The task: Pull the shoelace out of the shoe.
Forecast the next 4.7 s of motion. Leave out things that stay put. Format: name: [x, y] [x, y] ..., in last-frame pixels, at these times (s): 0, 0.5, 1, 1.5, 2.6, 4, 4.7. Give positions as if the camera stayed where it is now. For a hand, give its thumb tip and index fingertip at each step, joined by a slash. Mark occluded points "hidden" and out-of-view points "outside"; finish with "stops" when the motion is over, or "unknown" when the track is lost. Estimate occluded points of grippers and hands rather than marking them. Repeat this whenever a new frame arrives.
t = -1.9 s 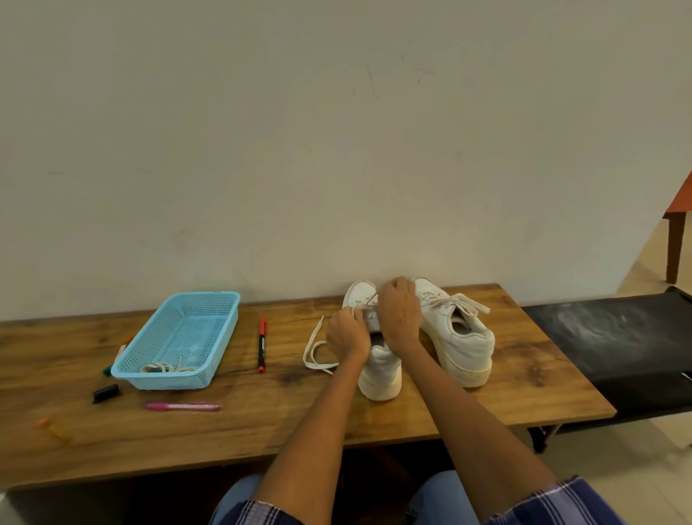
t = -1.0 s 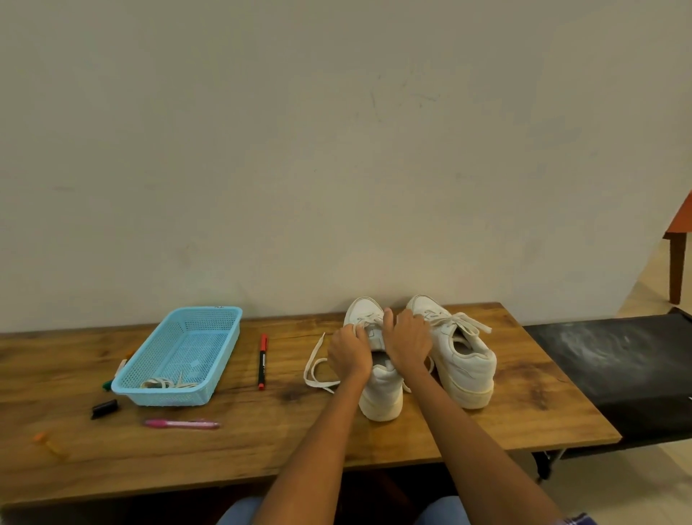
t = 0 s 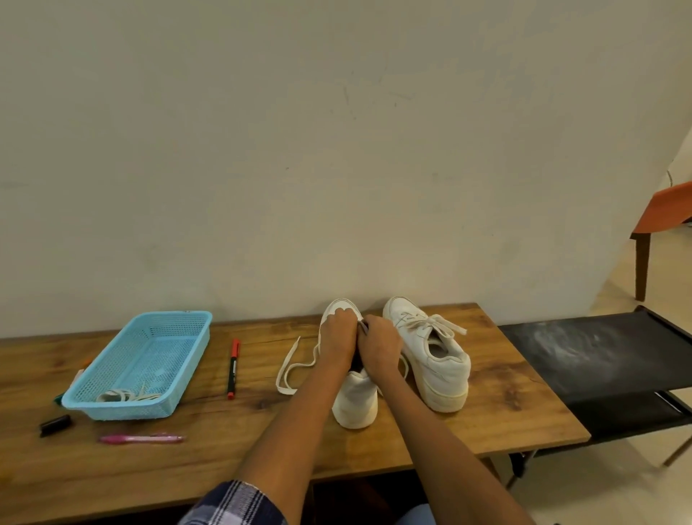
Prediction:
white shoelace: [294, 368] [295, 367] [292, 369] [315, 363] [321, 343] [291, 366] [289, 368]
left hand: [348, 316]/[349, 318] [317, 325]/[317, 332] [346, 311]/[343, 320] [349, 327]/[333, 329] [318, 282]/[330, 294] [350, 317]/[331, 335] [325, 327]/[330, 330]
right hand: [366, 321]/[364, 333] [364, 322]/[366, 332] [364, 320]/[364, 330] [358, 321]/[360, 330] [360, 320]/[363, 331] [362, 321]/[363, 329] [360, 321]/[362, 312]

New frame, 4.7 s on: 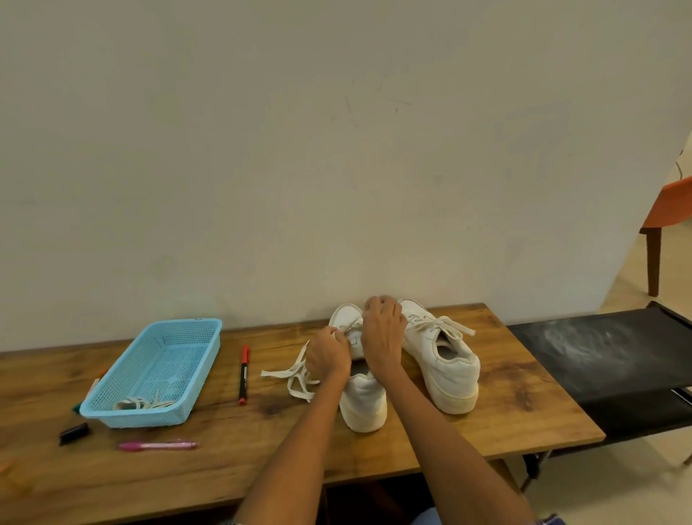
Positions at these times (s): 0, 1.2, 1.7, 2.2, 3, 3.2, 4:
white shoelace: [298, 373] [298, 372] [299, 364] [350, 324] [302, 372] [357, 325] [301, 373]
right hand: [368, 325]/[369, 316] [378, 316]/[377, 313] [379, 318]/[380, 316] [383, 306]/[380, 310] [358, 314]/[358, 320] [398, 318]/[394, 325] [360, 335]/[363, 323]

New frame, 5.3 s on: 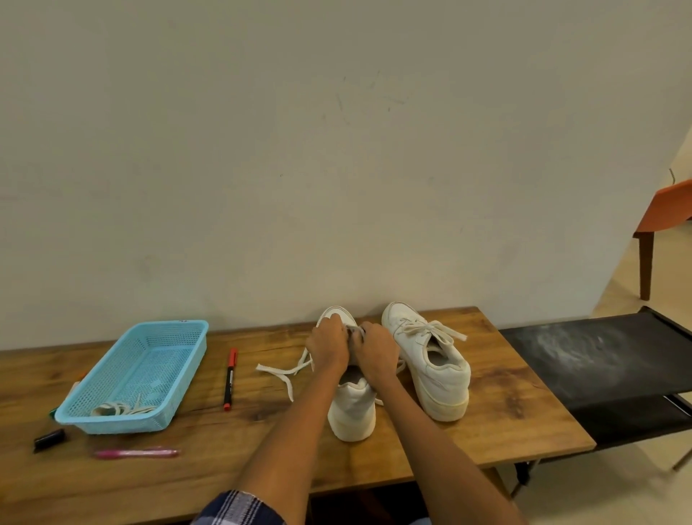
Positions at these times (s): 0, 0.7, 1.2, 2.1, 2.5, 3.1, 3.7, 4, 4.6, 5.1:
white shoelace: [294, 371] [292, 371] [314, 379] [295, 371] [314, 383] [322, 342] [323, 350] [315, 350] [287, 372] [288, 377]
left hand: [337, 320]/[338, 328] [336, 318]/[340, 323] [346, 332]/[336, 335] [330, 317]/[337, 315] [349, 331]/[337, 330] [303, 314]/[313, 311] [331, 312]/[333, 321] [291, 318]/[288, 319] [345, 327]/[332, 332] [323, 334]/[325, 342]
right hand: [359, 324]/[362, 336] [358, 325]/[361, 336] [359, 326]/[361, 337] [359, 326]/[362, 337] [359, 326]/[362, 338] [359, 327]/[362, 337] [358, 326]/[363, 337] [361, 328]/[365, 336] [360, 327]/[364, 337] [348, 333]/[344, 319]

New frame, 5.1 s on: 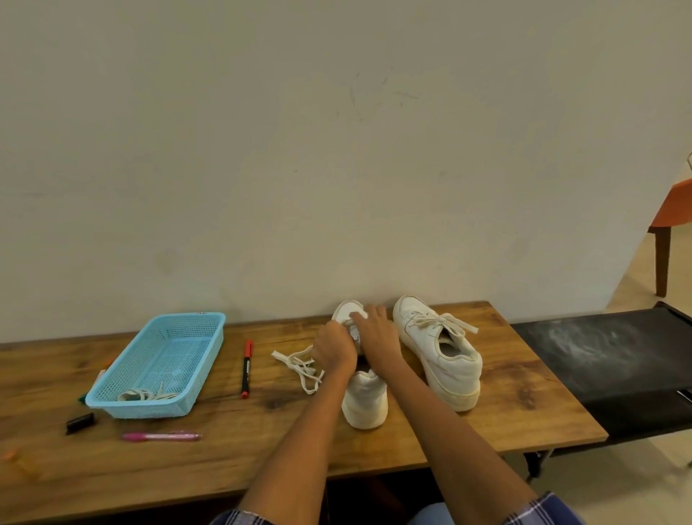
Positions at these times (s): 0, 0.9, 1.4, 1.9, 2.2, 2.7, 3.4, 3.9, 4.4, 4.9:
white shoelace: [303, 367] [305, 362] [306, 362] [308, 367] [346, 323] [353, 319] [344, 323] stops
right hand: [360, 324]/[356, 312] [365, 311]/[365, 311] [354, 315]/[360, 312] [348, 325]/[351, 319] [362, 313]/[367, 293] [381, 296]/[383, 297] [346, 320]/[352, 306] [349, 315]/[355, 309] [347, 320]/[353, 308] [344, 319]/[350, 311]

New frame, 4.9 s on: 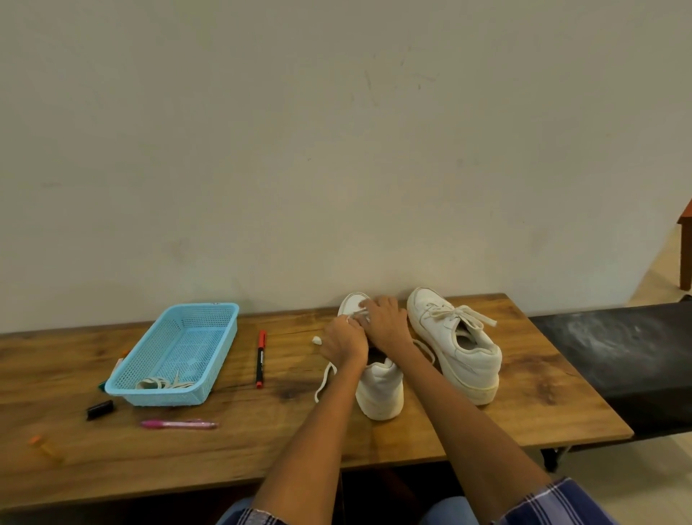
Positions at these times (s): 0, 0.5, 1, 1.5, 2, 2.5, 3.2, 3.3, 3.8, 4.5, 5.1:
white shoelace: [360, 314] [369, 317] [367, 314] [329, 338] [354, 313] [327, 334] [332, 358] [333, 358] [332, 346] [334, 338] [334, 330]
left hand: [347, 317]/[352, 324] [347, 319]/[351, 327] [345, 318]/[349, 326] [363, 306]/[357, 299] [329, 310]/[330, 317] [355, 299]/[359, 300] [361, 320]/[354, 320] [368, 307]/[362, 312] [366, 314]/[353, 309] [365, 294]/[348, 299] [317, 268]/[330, 277]
right hand: [358, 310]/[364, 302] [402, 311]/[405, 317] [375, 323]/[382, 332] [380, 320]/[381, 328] [383, 320]/[382, 327] [375, 315]/[380, 324] [370, 315]/[379, 325] [373, 314]/[381, 324] [378, 319]/[383, 325] stops

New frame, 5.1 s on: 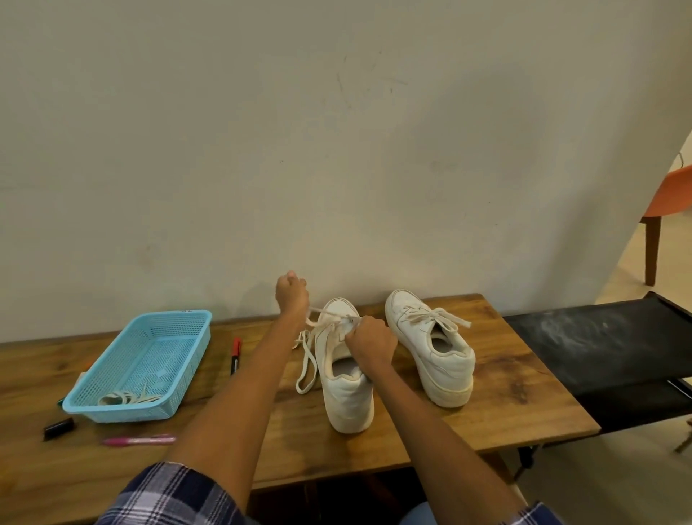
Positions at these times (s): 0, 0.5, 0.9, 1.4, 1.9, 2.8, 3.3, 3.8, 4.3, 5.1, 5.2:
white shoelace: [310, 336] [313, 348] [320, 331] [306, 362] [299, 361] [353, 290] [353, 318] [332, 318] [331, 322] [330, 319] [332, 310]
left hand: [291, 272]/[305, 282] [321, 300]/[331, 314] [311, 286]/[321, 297] [346, 317]/[326, 325] [330, 319]/[327, 327] [358, 247]/[373, 260] [334, 325]/[317, 326] [320, 323]/[313, 328] stops
right hand: [354, 323]/[359, 330] [357, 327]/[359, 330] [355, 329]/[356, 333] [349, 326]/[354, 332] [350, 329]/[352, 332] [359, 271]/[346, 262] [356, 291]/[363, 290] [335, 298]/[341, 303] [337, 317]/[339, 308] [334, 310]/[338, 306] [332, 304]/[338, 308]

